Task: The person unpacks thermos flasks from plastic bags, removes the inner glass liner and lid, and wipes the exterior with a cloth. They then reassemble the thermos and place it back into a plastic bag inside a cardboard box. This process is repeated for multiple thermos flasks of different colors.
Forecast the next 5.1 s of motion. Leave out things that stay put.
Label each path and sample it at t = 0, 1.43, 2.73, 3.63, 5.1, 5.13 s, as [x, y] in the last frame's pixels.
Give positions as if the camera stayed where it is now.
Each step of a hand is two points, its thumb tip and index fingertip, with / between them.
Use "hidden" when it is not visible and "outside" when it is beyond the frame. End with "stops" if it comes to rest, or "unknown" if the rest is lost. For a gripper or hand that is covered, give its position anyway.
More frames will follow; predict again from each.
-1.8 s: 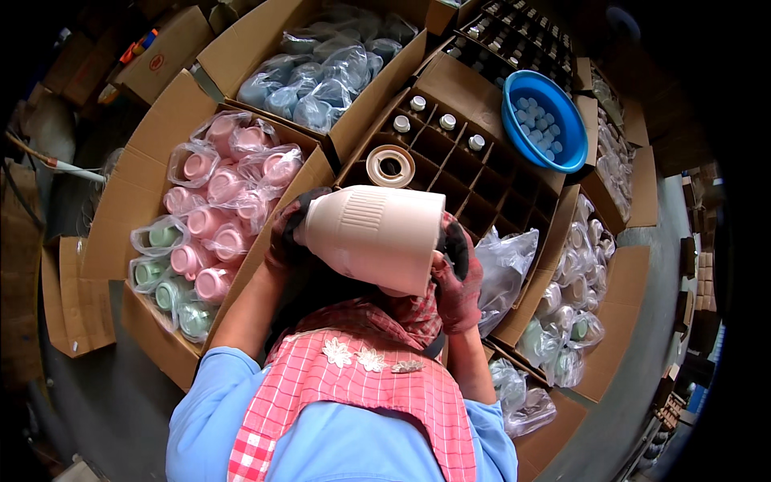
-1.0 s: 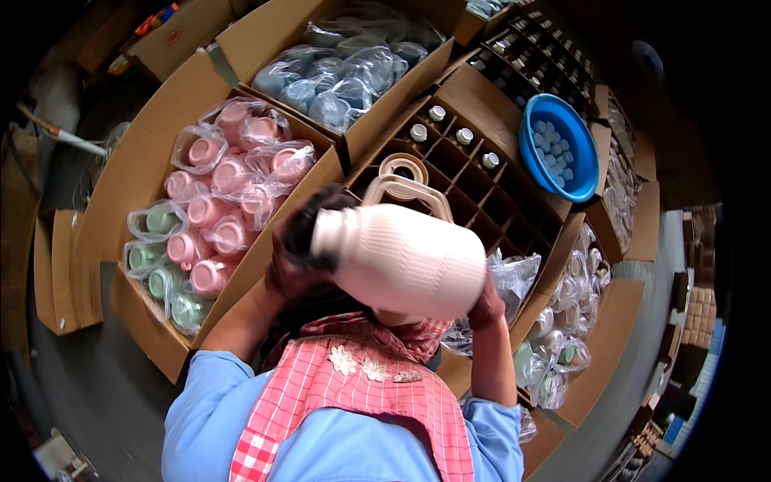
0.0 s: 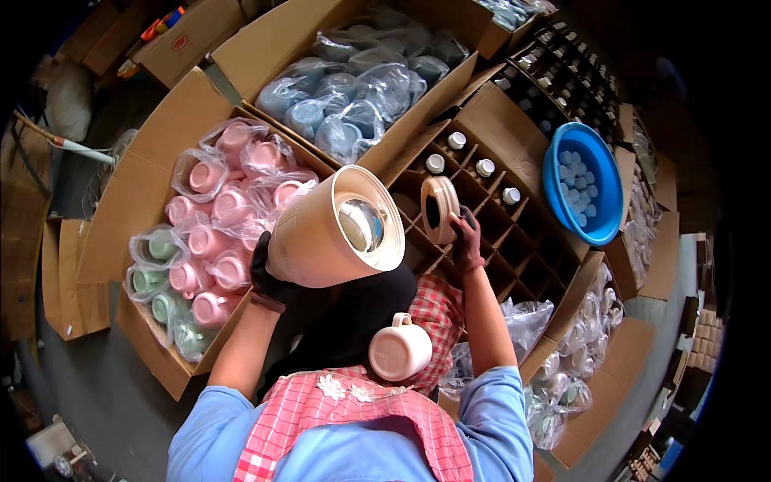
pale pink thermos body: [330, 234] [424, 317] [422, 281] [442, 312] [431, 324] [430, 318]
pale pink base ring: [438, 210] [509, 333] [498, 299] [505, 330] [501, 354] [497, 350]
left hand: [265, 237]/[294, 222] [315, 312]/[337, 265] [343, 272]/[335, 229] [364, 321]/[371, 254] [363, 296]/[372, 249] [365, 293]/[375, 253]
right hand: [452, 214]/[449, 202] [491, 366]/[498, 328] [482, 351]/[500, 307] [529, 335]/[500, 299] [489, 354]/[494, 342] [491, 360]/[498, 349]

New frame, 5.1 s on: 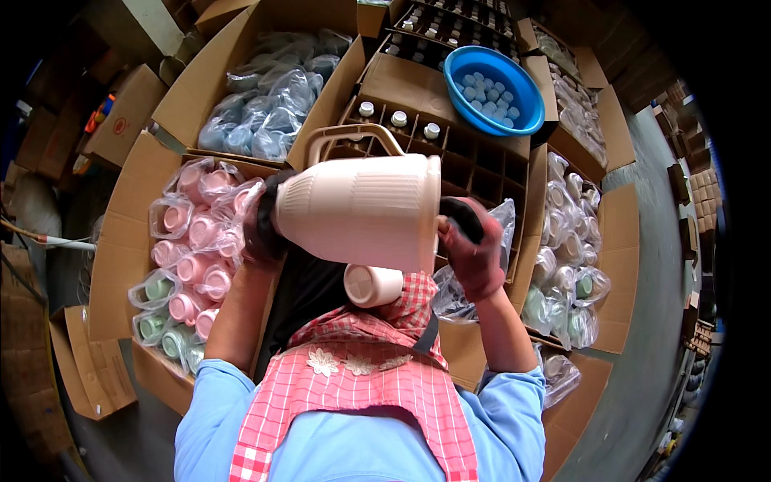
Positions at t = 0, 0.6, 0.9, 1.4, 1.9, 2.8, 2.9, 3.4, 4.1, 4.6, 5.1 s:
pale pink thermos body: [358, 211] [381, 224] [390, 222] [332, 246] [281, 202] [360, 192] [357, 201] [375, 255] [366, 251] [386, 255] [386, 255]
pale pink base ring: [431, 213] [467, 232] [477, 220] [373, 212] [258, 145] [336, 133] [335, 147] [381, 208] [371, 209] [400, 207] [400, 207]
pale pink cup lid: [372, 284] [372, 284] [372, 284] [372, 284] [371, 273] [404, 275] [397, 281] [370, 319] [371, 315] stops
clear plastic bag: [500, 247] [500, 247] [500, 247] [500, 247] [500, 247] [500, 247] [500, 247] [487, 245] [526, 226] [466, 195] [414, 166]
left hand: [301, 214]/[298, 184] [297, 211]/[297, 174] [306, 243]/[289, 185] [290, 235]/[286, 214] [265, 227]/[272, 213] [316, 244]/[316, 214] [308, 250]/[308, 222] [318, 275]/[326, 259] [313, 278]/[321, 250] [347, 189]/[340, 148] [356, 169]/[347, 142]
right hand: [435, 228]/[436, 215] [456, 236]/[457, 220] [440, 229]/[435, 214] [382, 195]/[384, 193] [375, 295]/[368, 247] [419, 240]/[384, 237] [412, 255]/[383, 250] [475, 267]/[498, 258] [498, 252]/[519, 235] [446, 193]/[439, 185] [445, 175]/[436, 175]

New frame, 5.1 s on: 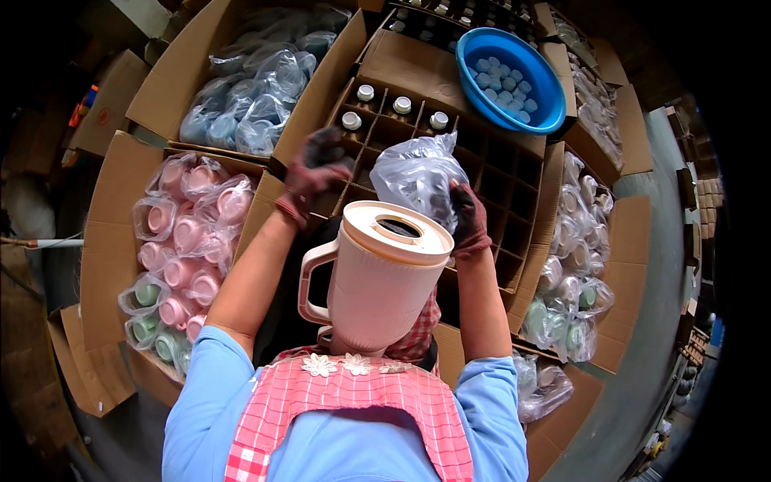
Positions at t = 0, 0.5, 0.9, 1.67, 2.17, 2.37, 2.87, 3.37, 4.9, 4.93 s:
pale pink thermos body: [382, 283] [382, 283] [382, 283] [460, 352] [516, 422] [509, 414] [507, 397] hidden hidden hidden
pale pink cup lid: [359, 347] [359, 347] hidden hidden [511, 418] [515, 426] [502, 389] hidden hidden hidden
clear plastic bag: [417, 176] [356, 190] [385, 259] [471, 358] [517, 427] [515, 431] [510, 396] hidden hidden hidden
green cup lid: hidden hidden hidden hidden hidden hidden hidden hidden [347, 378] [332, 386]
clear plastic bag: hidden hidden hidden hidden hidden hidden hidden hidden [500, 237] [529, 240]
left hand: [348, 173]/[338, 139] [313, 208]/[309, 185] [279, 325]/[289, 314] [332, 378]/[355, 376] [405, 376]/[427, 354] [394, 368]/[411, 348] [385, 356]/[400, 338] [375, 346]/[385, 329] [338, 225]/[376, 210] [347, 232]/[379, 216]
right hand: [453, 182]/[442, 180] [461, 241]/[457, 219] [382, 377]/[372, 354] [407, 313]/[406, 304] [525, 427]/[535, 427] [509, 437]/[511, 435] [511, 414]/[517, 416] [521, 358]/[522, 361] [579, 251]/[589, 222] [612, 252]/[627, 223]

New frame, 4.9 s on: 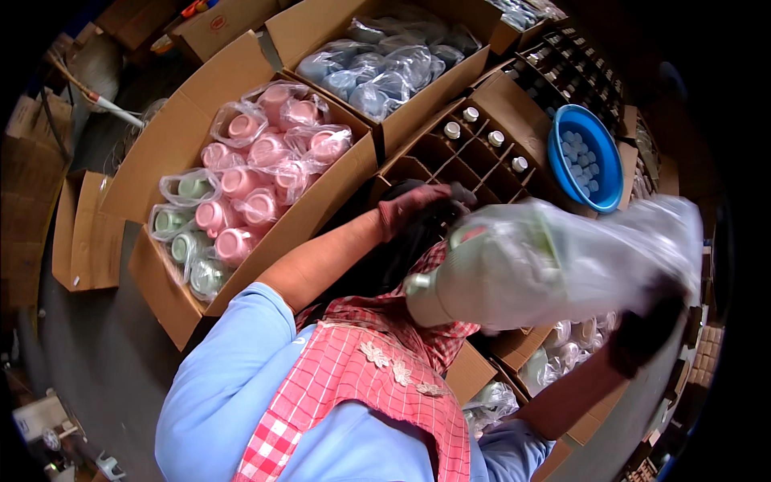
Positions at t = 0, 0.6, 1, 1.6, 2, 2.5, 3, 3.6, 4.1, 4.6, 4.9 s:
green thermos body: [504, 272] [510, 278] [493, 263] [460, 183] [396, 148] [403, 146] [397, 144] [339, 141] [344, 149] [359, 137] [370, 175]
green base ring: hidden [557, 263] [547, 270] [534, 194] [478, 136] [469, 145] [459, 138] [489, 175] stops
green cup lid: [426, 299] [400, 290] stops
clear plastic bag: [578, 259] [558, 242] [497, 314] [503, 272] stops
silver glass liner with white stopper: [452, 133] [452, 133] [452, 133] [452, 133] [452, 133] [452, 133] [452, 133] [452, 133] [450, 140] [479, 124] [450, 219]
left hand: [450, 198]/[472, 202] [443, 288]/[460, 260] [461, 293]/[482, 219] [399, 210]/[377, 140] [307, 148]/[323, 139] [314, 152]/[322, 130] [325, 144]/[320, 128] [291, 138]/[311, 138] [292, 147]/[311, 148] [297, 132]/[322, 126] [313, 145]/[334, 137]
right hand: [637, 274]/[649, 259] [564, 282]/[553, 271] [550, 273]/[539, 269] [555, 230]/[548, 222] [494, 180]/[487, 147] [531, 154]/[498, 129] [455, 132]/[451, 128] [473, 195]/[482, 181] [437, 148]/[450, 131] [522, 138]/[516, 91] [481, 206]/[451, 145]

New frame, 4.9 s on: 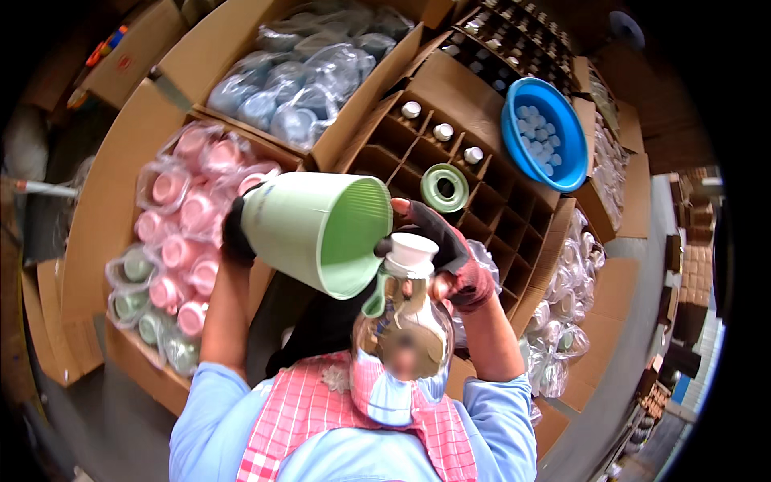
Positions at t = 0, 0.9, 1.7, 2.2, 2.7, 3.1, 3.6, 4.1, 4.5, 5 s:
green thermos body: [311, 227] [322, 302] [457, 316] [452, 318] [450, 305] [424, 286] [339, 261] [343, 273] [344, 266] [351, 272]
silver glass liner with white stopper: [404, 337] [386, 341] [432, 287] [440, 297] [430, 284] [334, 273] [378, 265] [398, 275] [394, 277] [377, 263]
left hand: [240, 210]/[261, 192] [230, 250]/[266, 237] [462, 412]/[463, 336] [461, 404]/[462, 330] [453, 380]/[447, 294] [363, 324]/[348, 233] [294, 281]/[289, 243] [264, 271]/[282, 240] [265, 265]/[282, 236] [274, 285]/[278, 245]
right hand: [439, 304]/[397, 207] [397, 368]/[429, 332] [474, 315]/[451, 286] [462, 299]/[440, 272] [466, 294]/[443, 268] [477, 293]/[462, 266] [442, 287]/[456, 252] [397, 302]/[413, 265] [399, 308]/[413, 260] [397, 294]/[406, 264]

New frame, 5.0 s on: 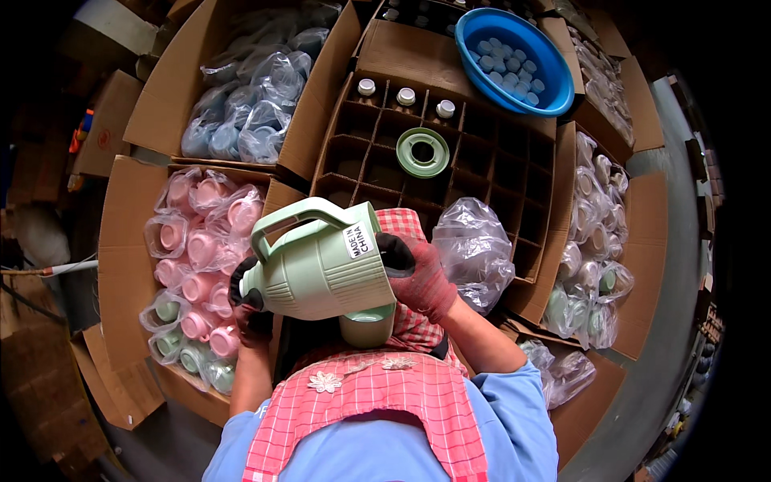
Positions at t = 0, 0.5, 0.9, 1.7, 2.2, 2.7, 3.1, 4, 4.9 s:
green thermos body: [319, 268] [307, 257] [310, 242] [334, 291] [340, 296] [345, 261] [326, 294] [343, 278] [352, 270]
green base ring: [423, 152] [423, 152] [414, 161] [398, 290] [404, 308] [438, 239] [410, 301] [446, 234] [440, 232]
silver glass liner with white stopper: [347, 252] [338, 245] [341, 223] hidden hidden hidden hidden hidden hidden
left hand: [252, 297]/[255, 261] [257, 287]/[253, 266] [257, 280]/[267, 250] [259, 287]/[281, 284] [277, 283]/[296, 273] [249, 307]/[266, 257] [252, 310]/[265, 264] [292, 349]/[233, 275] [281, 330]/[238, 275]
right hand: [369, 278]/[371, 245] [418, 184]/[428, 157] [422, 205]/[418, 164] [406, 368]/[421, 295] [409, 382]/[424, 315] [479, 333]/[465, 221] [402, 368]/[408, 261] [438, 242]/[436, 224] [457, 231]/[423, 206]

